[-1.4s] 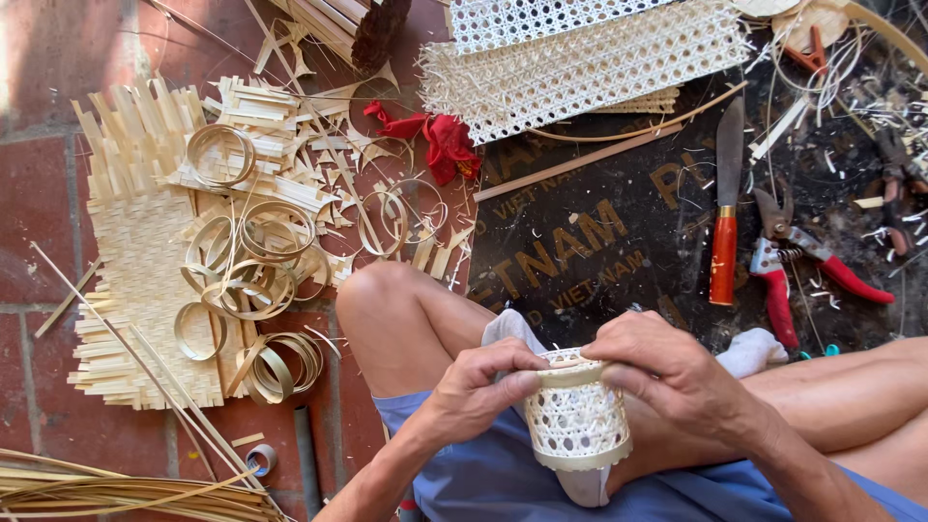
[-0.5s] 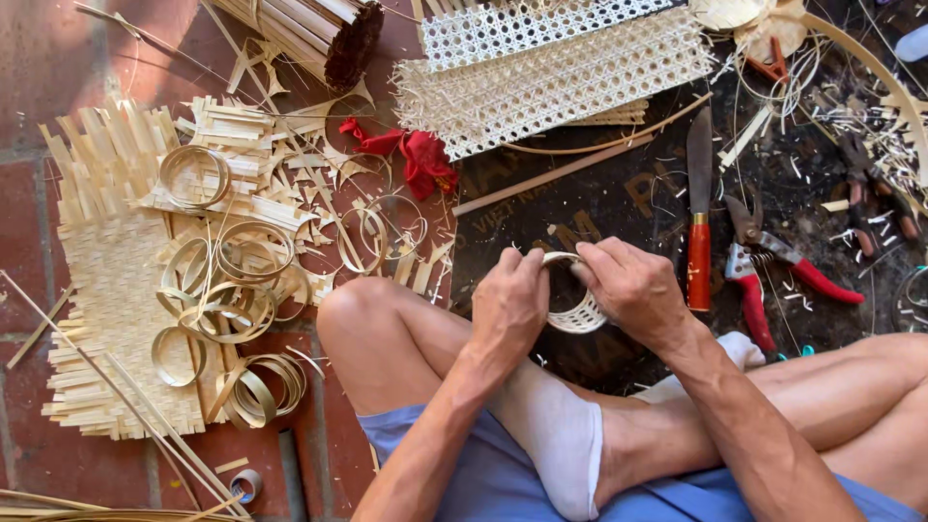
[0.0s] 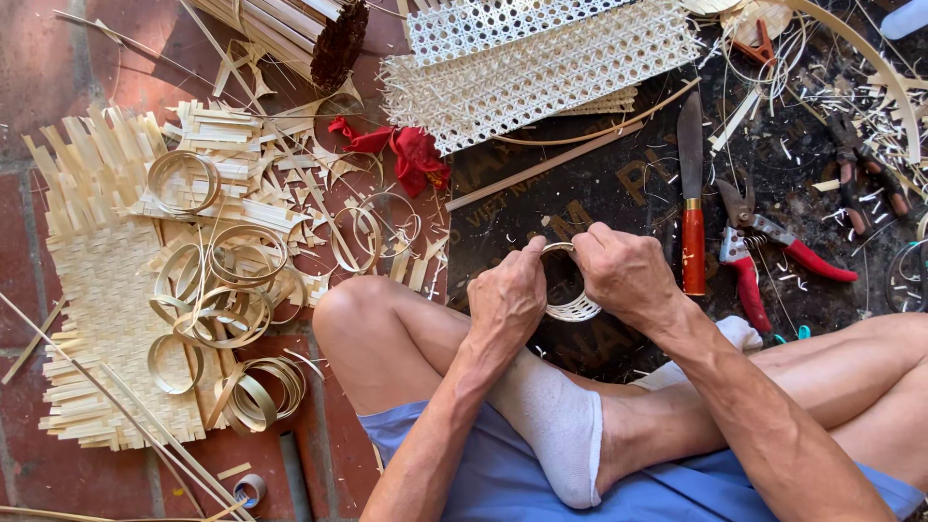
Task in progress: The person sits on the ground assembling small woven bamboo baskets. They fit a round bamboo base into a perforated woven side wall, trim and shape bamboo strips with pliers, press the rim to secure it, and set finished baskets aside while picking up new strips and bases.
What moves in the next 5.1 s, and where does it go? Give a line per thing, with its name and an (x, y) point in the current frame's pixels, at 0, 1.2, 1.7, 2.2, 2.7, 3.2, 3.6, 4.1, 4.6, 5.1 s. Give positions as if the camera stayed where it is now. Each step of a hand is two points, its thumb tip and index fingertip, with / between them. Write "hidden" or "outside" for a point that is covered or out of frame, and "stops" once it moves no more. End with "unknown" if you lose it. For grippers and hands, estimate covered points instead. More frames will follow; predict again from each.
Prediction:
perforated woven basket wall: (567, 284) (570, 298) (572, 286) (562, 278) (559, 259) (561, 259) (560, 264) (561, 261) (557, 262) (557, 280)
round woven bamboo base: hidden hidden outside (710, 128) (562, 261) (561, 259) (560, 264) (561, 261) (557, 262) (557, 281)
left hand: (537, 260)/(541, 239) (545, 268)/(548, 251) (527, 271)/(529, 253) (518, 268)/(521, 253) (524, 250)/(529, 230) (541, 280)/(530, 231) (550, 280)/(528, 233) (557, 280)/(533, 230) (545, 258)/(530, 222) (549, 254)/(553, 240)
right hand: (580, 247)/(589, 256) (552, 259)/(568, 257) (657, 25)/(717, 7) (767, 125)/(768, 112) (595, 263)/(595, 250) (590, 259)/(600, 243) (569, 270)/(583, 249) (567, 257)/(587, 252) (579, 249)/(584, 227) (579, 260)/(572, 243)

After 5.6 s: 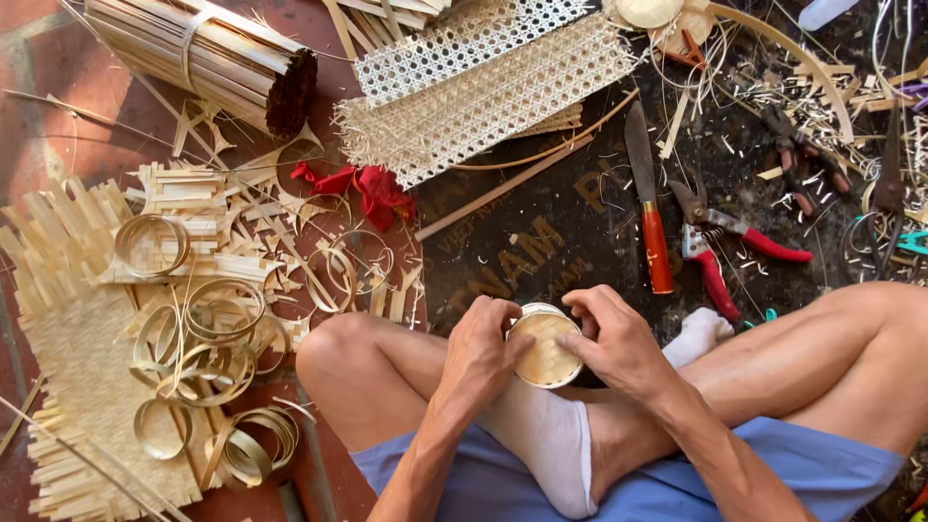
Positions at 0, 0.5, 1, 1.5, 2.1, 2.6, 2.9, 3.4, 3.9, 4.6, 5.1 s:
perforated woven basket wall: (545, 345) (546, 363) (541, 368) (552, 364) (558, 364) (552, 366) (554, 346) (549, 356) (530, 351) (525, 351) (535, 346)
left hand: (525, 334)/(516, 313) (538, 416)/(533, 395) (532, 431)/(534, 413) (543, 417)/(540, 404) (555, 429)/(557, 414) (561, 442)/(555, 425) (540, 407)/(544, 385) (520, 409)/(508, 394) (525, 418)/(528, 404) (520, 409)/(521, 398) (535, 400)/(525, 394)
right hand: (561, 333)/(565, 306) (586, 412)/(592, 390) (585, 419)/(589, 393) (577, 424)/(581, 402) (593, 425)/(600, 399) (581, 424)/(596, 407) (581, 391)/(593, 375) (588, 398)/(606, 382) (554, 406)/(564, 396) (567, 416)/(574, 380) (584, 388)/(591, 373)

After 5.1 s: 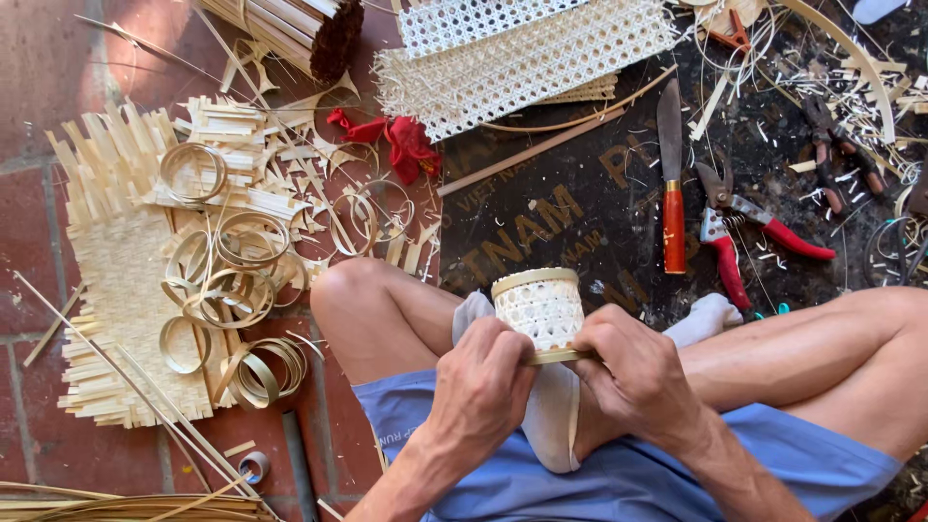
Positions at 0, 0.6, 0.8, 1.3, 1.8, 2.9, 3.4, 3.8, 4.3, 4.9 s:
perforated woven basket wall: (539, 313) (552, 328) (543, 334) (537, 334) (535, 326) (574, 252) (569, 247) (574, 256) (582, 258) (582, 258)
left hand: (533, 364)/(523, 355) (542, 380)/(527, 346) (527, 383)/(523, 367) (529, 397)/(530, 386) (527, 378)/(510, 349) (543, 245)/(541, 237) (539, 260)/(533, 233) (532, 246)/(533, 230) (527, 237)/(529, 231) (527, 174)/(528, 169)
right hand: (582, 362)/(591, 346) (584, 361)/(590, 346) (579, 372)/(594, 356) (563, 391)/(573, 381) (572, 374)/(583, 356) (588, 238)/(587, 224) (579, 263)/(590, 246) (572, 233)/(581, 229) (628, 228)/(631, 222) (707, 224)/(710, 221)

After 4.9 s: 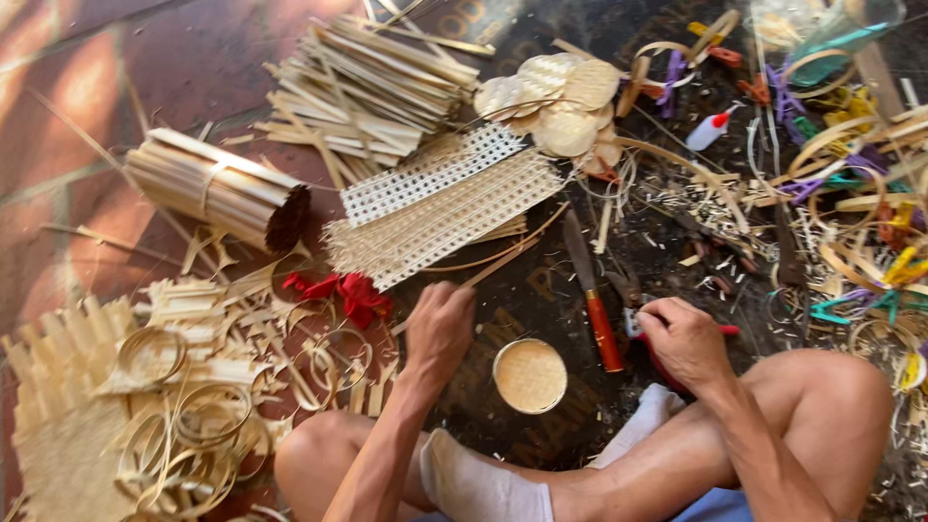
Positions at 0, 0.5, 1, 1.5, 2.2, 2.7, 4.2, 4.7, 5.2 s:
thin curved bamboo strip: (508, 249) (476, 266) (563, 226) (462, 357) (473, 408) (442, 443) (440, 445) (442, 458) (435, 468)
red-handled pruning shears: (638, 316) (638, 316) (647, 316) (637, 310) (645, 363) (555, 478) (618, 303) stops
dark brown-handled pliers: (708, 243) (708, 243) (708, 243) (708, 243) (708, 243) (708, 243) (523, 436) (525, 452) (522, 465)
left hand: (473, 295)/(473, 290) (541, 212)/(538, 218) (554, 233)/(552, 230) (458, 363)/(468, 359) (476, 408)/(483, 408) (481, 431)/(487, 426) (481, 427)/(487, 422) (487, 442)/(491, 437) (479, 457)/(484, 455)
right hand: (640, 310)/(642, 306) (609, 358)/(645, 289) (635, 297)/(640, 289) (630, 290)/(657, 257) (639, 392)/(628, 365) (583, 493)/(554, 426) (568, 456)/(564, 435) (574, 474)/(561, 454) (571, 484)/(562, 468)

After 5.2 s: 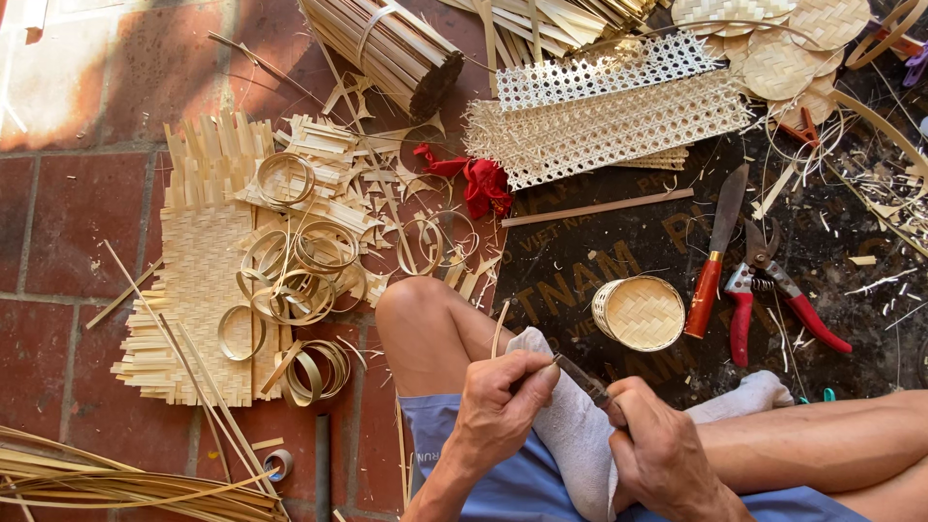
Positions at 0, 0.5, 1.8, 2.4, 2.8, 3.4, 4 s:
thin curved bamboo strip: (522, 360) (499, 371) (536, 329) (540, 362) (550, 381) (545, 383) (532, 388)
dark brown-handled pliers: (594, 391) (574, 423) (666, 361) (634, 397) (627, 420) (618, 427) (621, 442)
left hand: (552, 371)/(555, 371) (540, 404)/(533, 410) (534, 345)/(547, 328) (587, 381)/(589, 374) (589, 406)/(586, 400) (581, 414)/(575, 410) (583, 431)/(569, 425)
right hand: (620, 430)/(619, 413) (613, 477)/(586, 470) (684, 401)/(684, 370) (656, 428)/(668, 413) (648, 473)/(631, 461) (630, 488)/(587, 416) (635, 493)/(604, 470)

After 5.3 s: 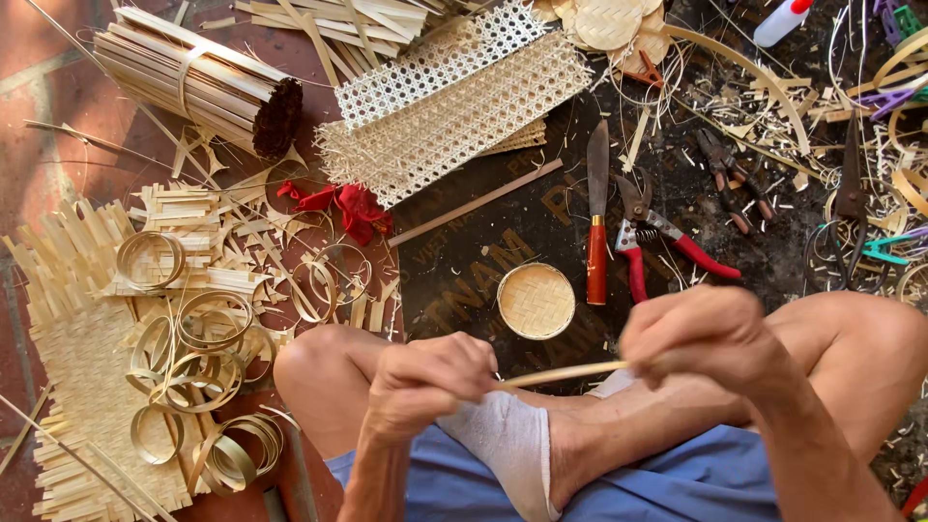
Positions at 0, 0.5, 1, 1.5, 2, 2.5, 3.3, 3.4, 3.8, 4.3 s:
round woven bamboo base: (536, 302) (536, 302) (528, 303) (525, 308) (530, 311) (535, 315) (551, 319) (552, 318) (549, 317) (538, 305)
thin curved bamboo strip: (563, 373) (548, 339) (541, 333) (520, 334) (530, 351) (537, 358) (554, 361) (554, 362) (554, 357) (550, 338)
left hand: (465, 405)/(477, 402) (527, 356)/(532, 339) (531, 345)/(532, 340) (519, 348)/(514, 347) (516, 361)/(511, 350) (515, 371)/(520, 359) (534, 375)/(530, 369) (532, 375)/(530, 368) (529, 384)/(537, 369) (519, 369)/(532, 346)
right hand: (649, 368)/(629, 367) (569, 344)/(564, 327) (565, 354)/(547, 332) (535, 344)/(529, 328) (552, 350)/(550, 348) (552, 357)/(565, 353) (588, 376)/(588, 368) (583, 377)/(583, 369) (583, 375)/(576, 365) (581, 325)/(577, 309)

